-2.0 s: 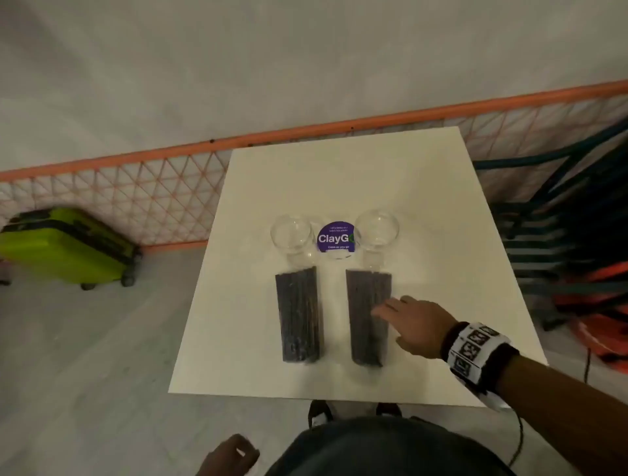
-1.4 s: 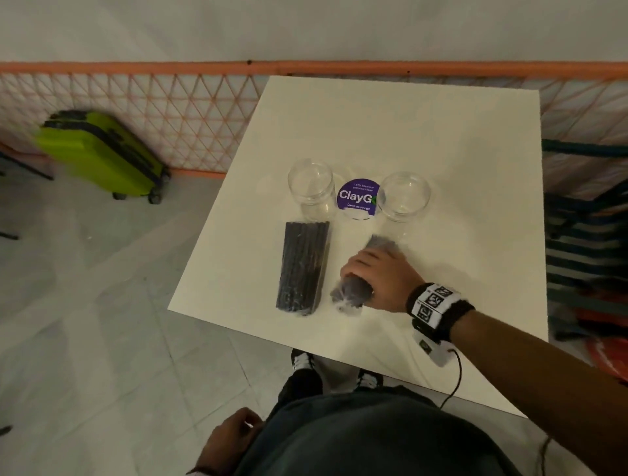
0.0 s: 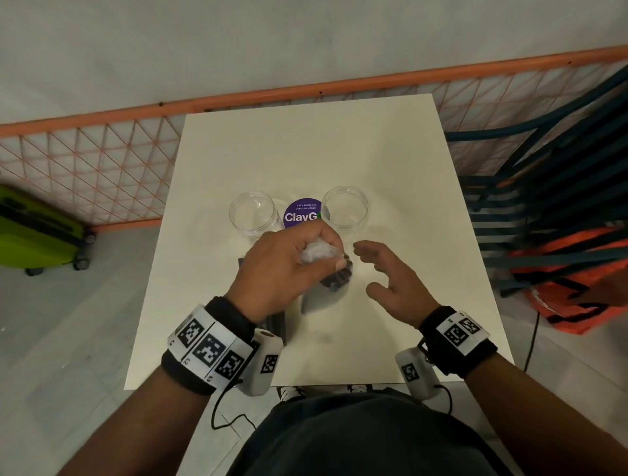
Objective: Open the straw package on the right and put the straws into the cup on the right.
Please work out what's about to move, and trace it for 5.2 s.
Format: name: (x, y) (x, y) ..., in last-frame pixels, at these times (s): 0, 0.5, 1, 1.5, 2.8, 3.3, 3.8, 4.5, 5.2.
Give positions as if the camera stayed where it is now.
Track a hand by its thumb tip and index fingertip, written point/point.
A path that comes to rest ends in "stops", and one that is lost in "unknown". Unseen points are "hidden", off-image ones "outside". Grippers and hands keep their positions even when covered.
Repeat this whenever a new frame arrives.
bundle of thin black straws: (332, 279) (345, 284) (356, 289) (354, 280) (342, 291) (343, 292) (344, 288) (349, 286) (331, 290)
clear plastic straw bag: (326, 273) (337, 264) (350, 276) (349, 270) (339, 285) (342, 285) (343, 293) (349, 298) (325, 305)
left hand: (343, 258)/(339, 250) (364, 277)/(351, 256) (357, 261)/(358, 248) (353, 300)/(314, 221) (357, 311)/(341, 282) (359, 311)/(349, 290) (358, 309)/(350, 279) (361, 312)/(348, 275) (342, 280)/(351, 258)
right hand: (370, 289)/(355, 249) (336, 319)/(348, 250) (346, 319)/(346, 255) (341, 299)/(345, 264) (327, 313)/(334, 284) (340, 311)/(346, 302) (343, 308)/(346, 295) (350, 304)/(350, 291) (349, 280)/(316, 255)

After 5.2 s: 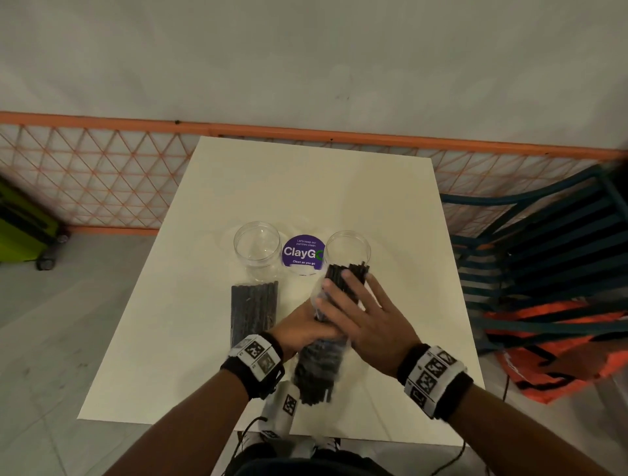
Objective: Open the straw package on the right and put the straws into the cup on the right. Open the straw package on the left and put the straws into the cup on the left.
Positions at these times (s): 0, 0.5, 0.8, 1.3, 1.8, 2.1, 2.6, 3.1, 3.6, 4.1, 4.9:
bundle of thin black straws: (329, 334) (322, 316) (325, 290) (328, 235) (380, 214) (372, 222) (352, 251) stops
clear plastic straw bag: (323, 348) (313, 330) (317, 294) (312, 242) (398, 179) (389, 182) (413, 178) (524, 210) hidden hidden hidden
bundle of thick black straws: (253, 316) (253, 316) (253, 316) (253, 316) (253, 316) (253, 316) (253, 316) (253, 316) (253, 316) (253, 316) (235, 315)
clear plastic straw bag: (253, 316) (253, 316) (253, 316) (253, 316) (253, 316) (253, 316) (253, 316) (253, 316) (253, 316) (253, 316) (235, 315)
left hand: (342, 325)/(353, 303) (335, 312)/(330, 278) (324, 304)/(322, 261) (300, 189)/(330, 211) (314, 282)/(309, 276) (306, 318)/(302, 312) (311, 320)/(307, 312) (312, 327)/(309, 320) (294, 339)/(288, 335) (245, 345)/(220, 334) (221, 338)/(219, 291)
right hand: (349, 326)/(321, 297) (317, 285)/(300, 277) (323, 265)/(322, 259) (333, 236)/(335, 218) (354, 209)/(368, 201) (348, 218)/(364, 211) (379, 205)/(382, 197) (468, 227)/(458, 236) (368, 318)/(405, 322) (277, 366)/(287, 351) (247, 310)/(251, 304)

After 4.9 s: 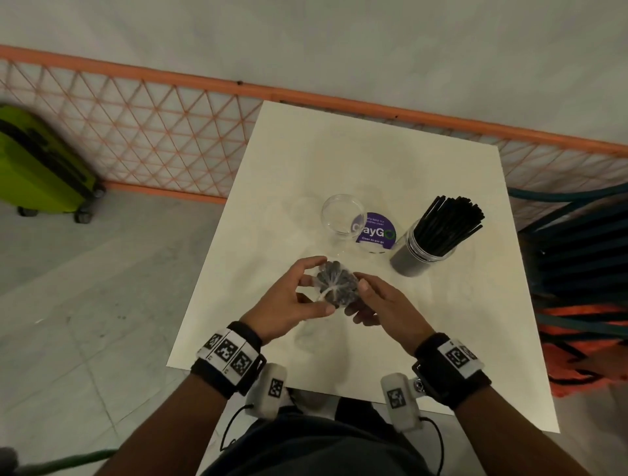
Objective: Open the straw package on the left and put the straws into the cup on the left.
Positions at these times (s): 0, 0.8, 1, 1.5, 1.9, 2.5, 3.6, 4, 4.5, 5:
bundle of thick black straws: (337, 285) (351, 273) (357, 274) (342, 273) (340, 289) (355, 275) (356, 275) (343, 285) stops
clear plastic straw bag: (337, 285) (349, 274) (355, 274) (340, 273) (340, 284) (353, 267) (356, 265) (339, 278) (336, 275) (341, 276)
left hand: (335, 305)/(326, 259) (347, 264)/(330, 268) (350, 272)/(350, 268) (347, 249)/(354, 245) (351, 241)/(358, 235) (385, 237)/(396, 224) (358, 293)/(343, 218) (343, 306)/(335, 282) (353, 301)/(345, 275) (368, 302)/(351, 266)
right hand: (360, 281)/(350, 276) (351, 295)/(365, 243) (331, 296)/(365, 244) (377, 277)/(379, 243) (342, 306)/(366, 239) (340, 301)/(368, 237) (343, 295)/(358, 260) (334, 310)/(346, 267) (336, 306)/(349, 263) (338, 306)/(345, 275)

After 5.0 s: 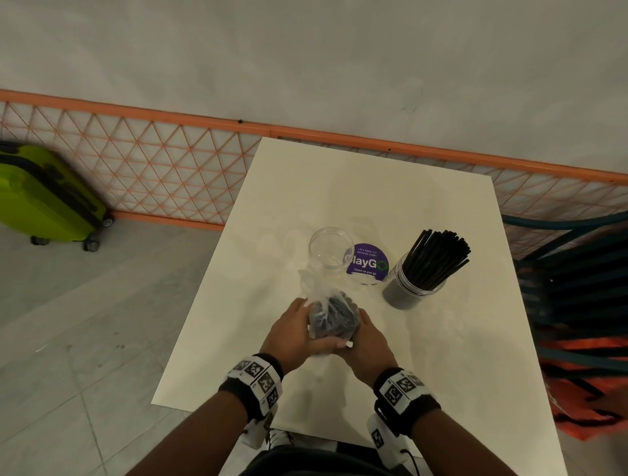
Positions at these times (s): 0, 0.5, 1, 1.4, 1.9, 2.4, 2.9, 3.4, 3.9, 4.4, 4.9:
bundle of thick black straws: (333, 318) (333, 319) (328, 319) (332, 315) (344, 312) (337, 311) (327, 298) (314, 276) (369, 185) (359, 227) (351, 235)
clear plastic straw bag: (329, 310) (331, 315) (328, 319) (331, 327) (338, 322) (334, 314) (317, 318) (292, 295) (384, 160) (378, 199) (376, 201)
left hand: (351, 340)/(336, 301) (349, 339)/(334, 304) (344, 345)/(333, 305) (335, 339)/(327, 317) (346, 351)/(338, 316) (333, 350)/(337, 311) (322, 329)/(332, 306) (301, 249)/(324, 268) (340, 155)/(350, 187) (319, 193)/(321, 207) (293, 283)/(292, 284)
right hand: (324, 342)/(333, 309) (326, 342)/(344, 296) (328, 337)/(335, 311) (327, 342)/(340, 291) (324, 316)/(333, 301) (343, 283)/(334, 284) (335, 300)/(304, 269) (306, 283)/(291, 253) (342, 182)/(361, 173) (343, 212)/(362, 198) (335, 227)/(356, 209)

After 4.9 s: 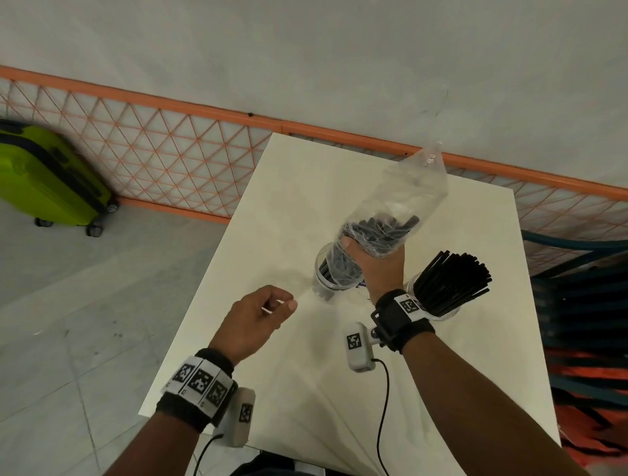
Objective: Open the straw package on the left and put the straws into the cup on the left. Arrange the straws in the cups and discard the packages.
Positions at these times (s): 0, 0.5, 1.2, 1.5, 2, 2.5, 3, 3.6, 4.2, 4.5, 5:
bundle of thick black straws: (361, 250) (348, 261) (348, 261) (348, 261) (348, 261) (348, 261) (355, 250) (351, 252) (355, 256) stops
clear plastic straw bag: (391, 216) (376, 214) (528, 219) (585, 313) (563, 326) (544, 336) (527, 345) stops
left hand: (295, 302)/(293, 302) (296, 309)/(293, 308) (289, 339)/(287, 335) (298, 344)/(296, 339) (327, 352)/(325, 347) (352, 325)/(332, 306) (386, 271)/(343, 223) (368, 268)/(356, 232) (369, 271)/(357, 233) (371, 280)/(356, 235) (364, 283)/(353, 236)
right hand: (345, 243)/(369, 224) (363, 229)/(374, 220) (627, 207)/(624, 191) (550, 333)/(557, 341) (480, 361)/(541, 361) (465, 371)/(472, 373) (383, 260)/(404, 218) (358, 252)/(366, 223) (341, 262)/(364, 225) (339, 268)/(375, 226) (342, 272)/(377, 224)

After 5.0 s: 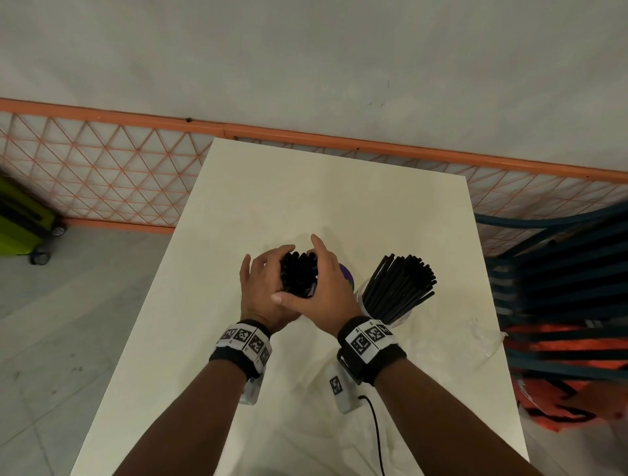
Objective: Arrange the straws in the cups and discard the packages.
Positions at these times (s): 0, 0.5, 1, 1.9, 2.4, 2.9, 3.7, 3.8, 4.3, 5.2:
bundle of thin black straws: (395, 291) (388, 293) (384, 284) (402, 289) (400, 287) (405, 291) (397, 295) stops
clear plastic straw bag: (478, 343) hidden hidden hidden hidden hidden hidden hidden hidden (440, 385)
left hand: (310, 298)/(292, 249) (358, 323)/(348, 303) (427, 315)/(372, 257) (420, 306)/(406, 272) (418, 304)/(406, 270) (427, 325)/(405, 261) (326, 288)/(298, 233) (325, 284)/(294, 232) (318, 296)/(282, 263) (440, 405)/(452, 401)
right hand: (276, 293)/(314, 235) (395, 273)/(399, 255) (431, 292)/(441, 269) (410, 293)/(427, 260) (403, 285)/(415, 257) (405, 289)/(421, 257) (441, 298)/(448, 271) (443, 298)/(452, 271) (516, 370)/(515, 348) (447, 430)/(459, 372)

